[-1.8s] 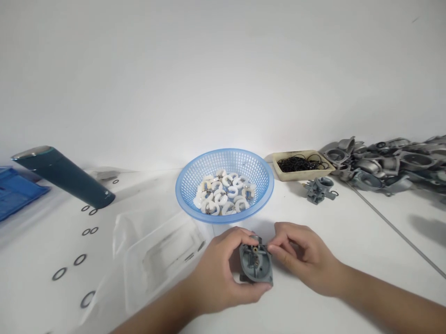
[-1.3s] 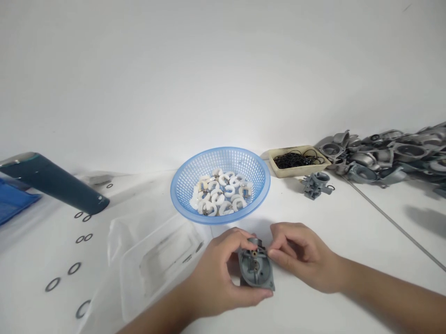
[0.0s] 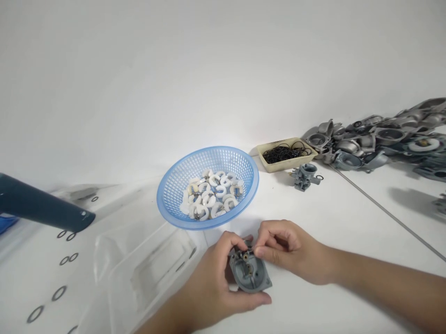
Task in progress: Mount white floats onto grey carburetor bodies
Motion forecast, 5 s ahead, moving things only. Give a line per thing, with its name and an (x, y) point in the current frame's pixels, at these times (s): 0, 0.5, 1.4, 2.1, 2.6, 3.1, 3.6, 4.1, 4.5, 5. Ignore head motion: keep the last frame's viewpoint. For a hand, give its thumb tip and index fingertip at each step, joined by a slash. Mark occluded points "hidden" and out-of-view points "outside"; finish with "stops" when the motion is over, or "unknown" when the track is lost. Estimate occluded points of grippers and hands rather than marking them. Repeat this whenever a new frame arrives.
grey carburetor body: (249, 270) (250, 270) (250, 287) stops
white horseshoe float: hidden hidden hidden hidden (220, 207) (233, 253) (239, 251) (240, 257) (242, 260) (246, 265)
left hand: (268, 307)/(242, 254) (263, 300)/(244, 254) (236, 275)/(236, 260) (220, 201)/(217, 193) (228, 224)/(217, 191) (224, 265)/(225, 231) (237, 249)/(231, 238) (235, 248)/(240, 242) (240, 249)/(250, 245) (247, 254)/(253, 247)
right hand: (254, 255)/(266, 258) (253, 250)/(263, 256) (248, 255)/(257, 253) (251, 262)/(255, 248) (251, 256)/(255, 249) (250, 251)/(259, 251) (250, 251)/(267, 255) (252, 254)/(261, 263) (255, 257)/(265, 269) (255, 261)/(263, 272)

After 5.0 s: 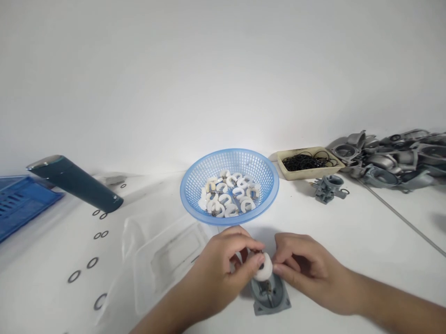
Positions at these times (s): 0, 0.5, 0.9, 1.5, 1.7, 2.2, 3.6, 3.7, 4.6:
grey carburetor body: (270, 293) (270, 293) (270, 289) (272, 290) (273, 288) (272, 287) (274, 319) (275, 320) (278, 324)
white horseshoe float: (263, 267) (262, 267) (262, 280) (268, 286) (269, 286) (268, 285) (273, 319) (273, 320) (277, 324)
left hand: (264, 257)/(270, 251) (279, 295)/(279, 258) (288, 324)/(273, 267) outside/(269, 274) outside/(272, 271) (289, 325)/(277, 265) outside/(266, 300) outside/(265, 301) outside/(268, 305)
right hand: (273, 265)/(279, 278) (273, 265)/(282, 279) (273, 266)/(279, 279) (275, 269)/(280, 278) (276, 269)/(284, 279) (277, 269)/(285, 279) (290, 304)/(293, 316) (290, 303)/(293, 315) (294, 305)/(295, 318)

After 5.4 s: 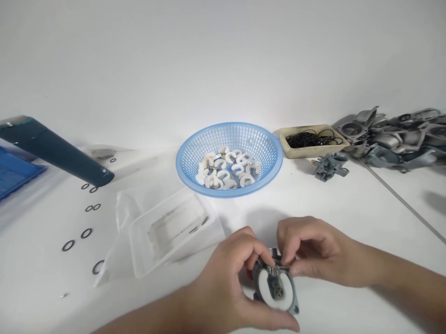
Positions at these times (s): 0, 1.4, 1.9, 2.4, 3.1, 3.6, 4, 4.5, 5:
grey carburetor body: (276, 287) (282, 282) (283, 276) (283, 274) (286, 274) (284, 272) (282, 271) (321, 259) (296, 277)
white horseshoe float: (275, 289) (281, 285) (283, 277) (283, 275) (283, 275) (282, 272) (281, 272) (322, 255) (297, 273)
left hand: outside/(269, 273) outside/(269, 269) (294, 319)/(281, 260) (298, 326)/(284, 256) (297, 325)/(281, 257) (293, 320)/(278, 253) (291, 317)/(271, 255) (272, 271)/(268, 248) (279, 267)/(285, 258)
right hand: (290, 276)/(288, 271) (287, 268)/(290, 268) (293, 263)/(289, 256) (289, 261)/(287, 254) (289, 261)/(285, 255) (320, 322)/(282, 250) outside/(263, 249) (320, 285)/(300, 233) (302, 322)/(294, 253)

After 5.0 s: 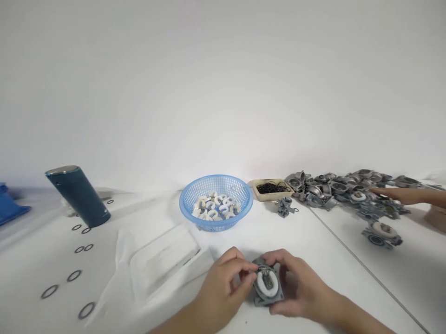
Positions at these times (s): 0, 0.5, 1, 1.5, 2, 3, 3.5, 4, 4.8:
left hand: (254, 275)/(259, 273) (255, 269)/(258, 274) (259, 266)/(258, 275) (262, 264)/(258, 270) (259, 263)/(253, 272) (252, 264)/(250, 271) (254, 264)/(251, 271) stops
right hand: (272, 319)/(265, 268) (271, 320)/(266, 272) (272, 323)/(265, 271) (272, 325)/(267, 272) (290, 258)/(284, 233) (342, 248)/(338, 244) unknown

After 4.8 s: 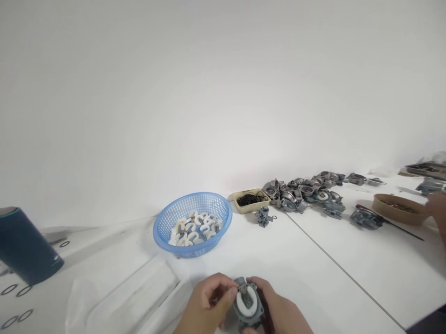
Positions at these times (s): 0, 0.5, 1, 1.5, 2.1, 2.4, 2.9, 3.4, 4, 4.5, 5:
grey carburetor body: (247, 304) (251, 317) (254, 328) (252, 328) (253, 330) (254, 327) (252, 316) (252, 320) (250, 323) stops
white horseshoe float: (247, 301) (252, 319) (255, 332) outside outside (256, 332) (255, 322) (255, 328) (254, 330) stops
left hand: (237, 285)/(237, 295) (243, 305)/(241, 308) (242, 308)/(242, 309) (242, 312)/(243, 311) (240, 310)/(243, 310) (238, 308)/(241, 306) (243, 308)/(242, 303) (244, 310)/(242, 307) (245, 314)/(241, 311) stops
right hand: outside/(245, 283) outside/(246, 292) outside/(254, 310) outside/(247, 333) outside/(249, 329) outside/(249, 293) outside/(243, 283) outside/(250, 291) outside/(249, 313) outside/(252, 316) outside/(253, 316)

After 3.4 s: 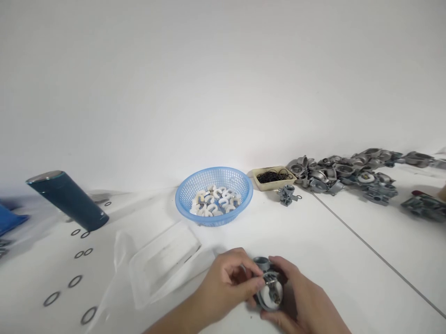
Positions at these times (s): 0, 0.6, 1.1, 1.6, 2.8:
left hand: (267, 283)/(262, 277) (266, 285)/(261, 280) (267, 285)/(261, 280) (268, 285)/(260, 280) (257, 260)/(248, 275)
right hand: (267, 306)/(269, 262) (265, 311)/(267, 281) (266, 310)/(269, 283) (269, 312)/(270, 283) (272, 309)/(262, 257)

